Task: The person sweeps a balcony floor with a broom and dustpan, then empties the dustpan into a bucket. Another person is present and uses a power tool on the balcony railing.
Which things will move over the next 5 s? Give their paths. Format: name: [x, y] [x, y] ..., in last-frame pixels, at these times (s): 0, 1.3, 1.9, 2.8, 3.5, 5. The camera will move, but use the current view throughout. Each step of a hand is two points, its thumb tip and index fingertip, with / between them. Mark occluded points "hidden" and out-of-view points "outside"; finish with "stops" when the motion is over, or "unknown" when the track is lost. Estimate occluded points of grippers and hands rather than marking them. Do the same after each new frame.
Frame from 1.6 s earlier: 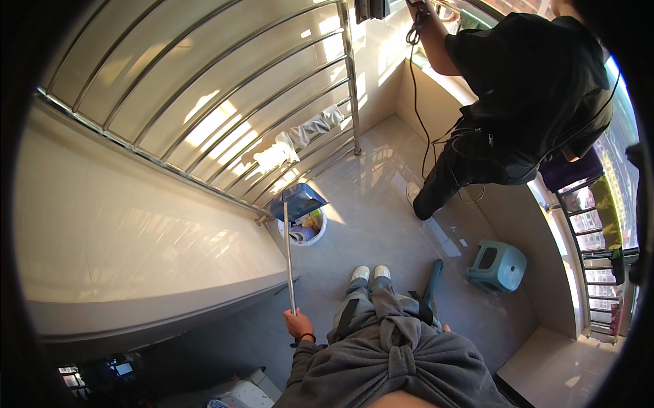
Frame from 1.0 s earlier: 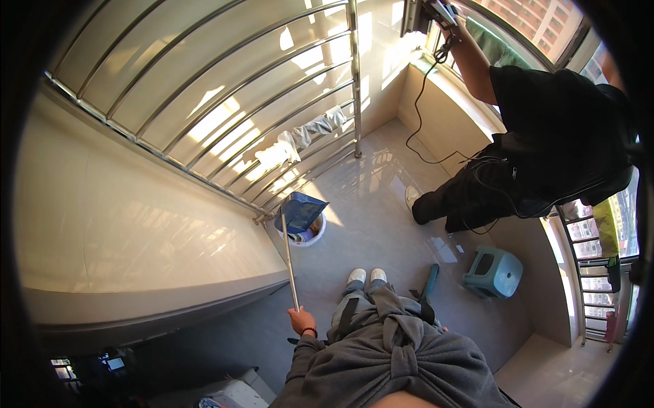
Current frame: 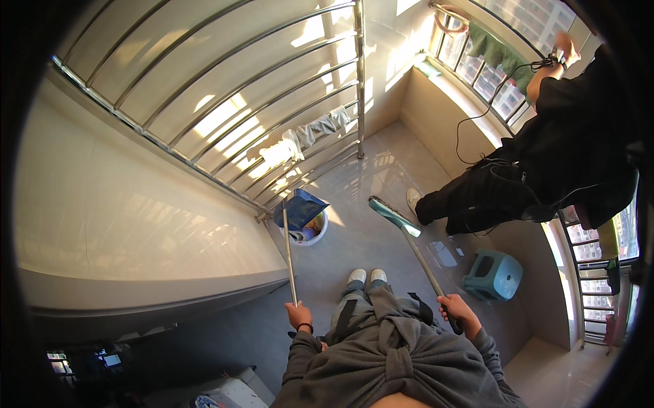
teal broom: [403, 225] [322, 229] [316, 239] [321, 233] [321, 233] [330, 237]
left hand: [300, 302]/[294, 305] [301, 307]/[298, 313] [301, 311]/[298, 318] [299, 313]/[296, 320] [302, 305]/[299, 312] [304, 307]/[299, 313]
right hand: [439, 298]/[439, 305] [410, 292]/[412, 296] [405, 288]/[408, 292] [408, 288]/[410, 292] [400, 288]/[404, 294] [405, 285]/[408, 291]

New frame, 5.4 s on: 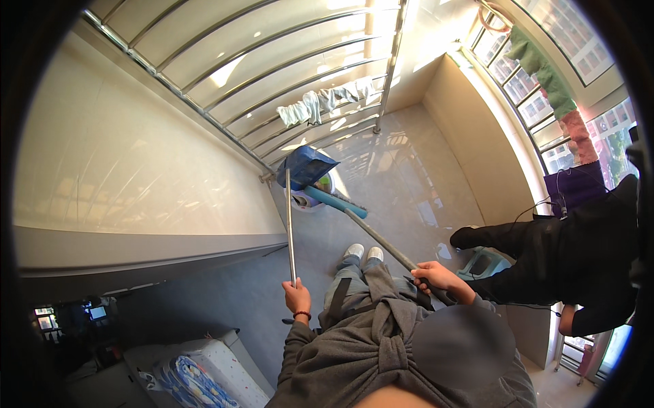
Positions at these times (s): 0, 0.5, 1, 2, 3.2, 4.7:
blue long-handled dustpan: [307, 167] [314, 164] [316, 166] [318, 162] [406, 188] [420, 97]
teal broom: [343, 208] [346, 206] [355, 208] [412, 249] [417, 248] [472, 160]
left hand: [299, 278]/[293, 285] [301, 277]/[295, 283] [301, 275]/[296, 280] [298, 274]/[291, 278] [350, 228]/[348, 241] [422, 110]/[428, 120]
right hand: [413, 272]/[415, 278] [418, 271]/[419, 277] [427, 278]/[428, 283] [422, 285]/[424, 288] [425, 281]/[426, 283] [490, 196]/[491, 198]

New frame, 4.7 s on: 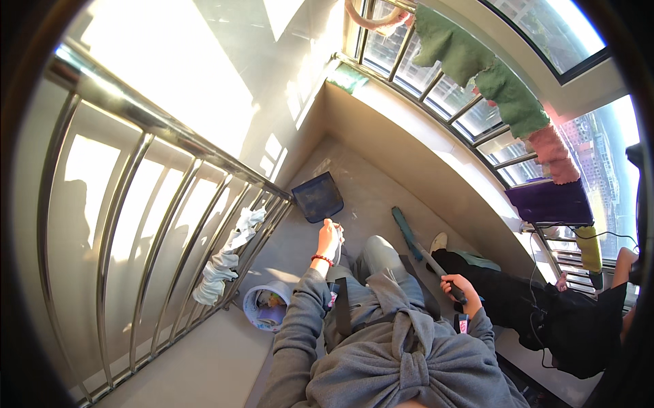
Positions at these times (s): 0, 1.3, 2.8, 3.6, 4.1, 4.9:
blue long-handled dustpan: [318, 199] [307, 166] [317, 183] [315, 179] [317, 177] [342, 180]
teal broom: [411, 238] [361, 121] [300, 154] [302, 140] [308, 125] [308, 125]
left hand: [327, 218]/[340, 228] [307, 181]/[322, 182] [354, 192]/[349, 190] [353, 190]/[347, 189] [352, 193]/[338, 197] [330, 190]/[326, 195]
right hand: [443, 277]/[445, 280] [417, 129]/[416, 136] [314, 139]/[318, 141] [325, 108]/[320, 107] [312, 108]/[319, 93] [445, 251]/[438, 252]

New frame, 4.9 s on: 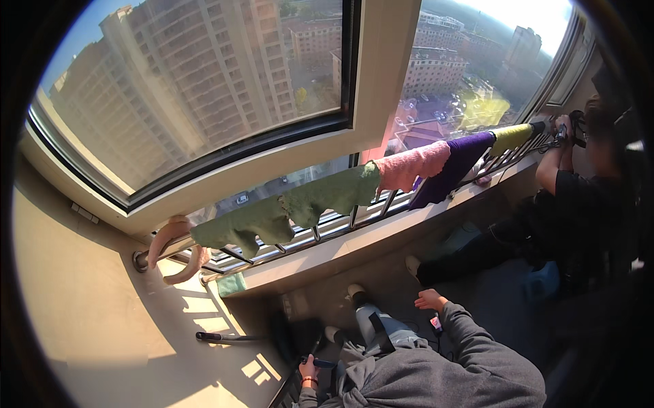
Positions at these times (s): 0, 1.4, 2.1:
left hand: [310, 354]/[312, 358] [252, 294]/[253, 293] [282, 299]/[277, 299]
right hand: [418, 293]/[415, 296] [415, 263]/[416, 277] [412, 266]/[415, 275]

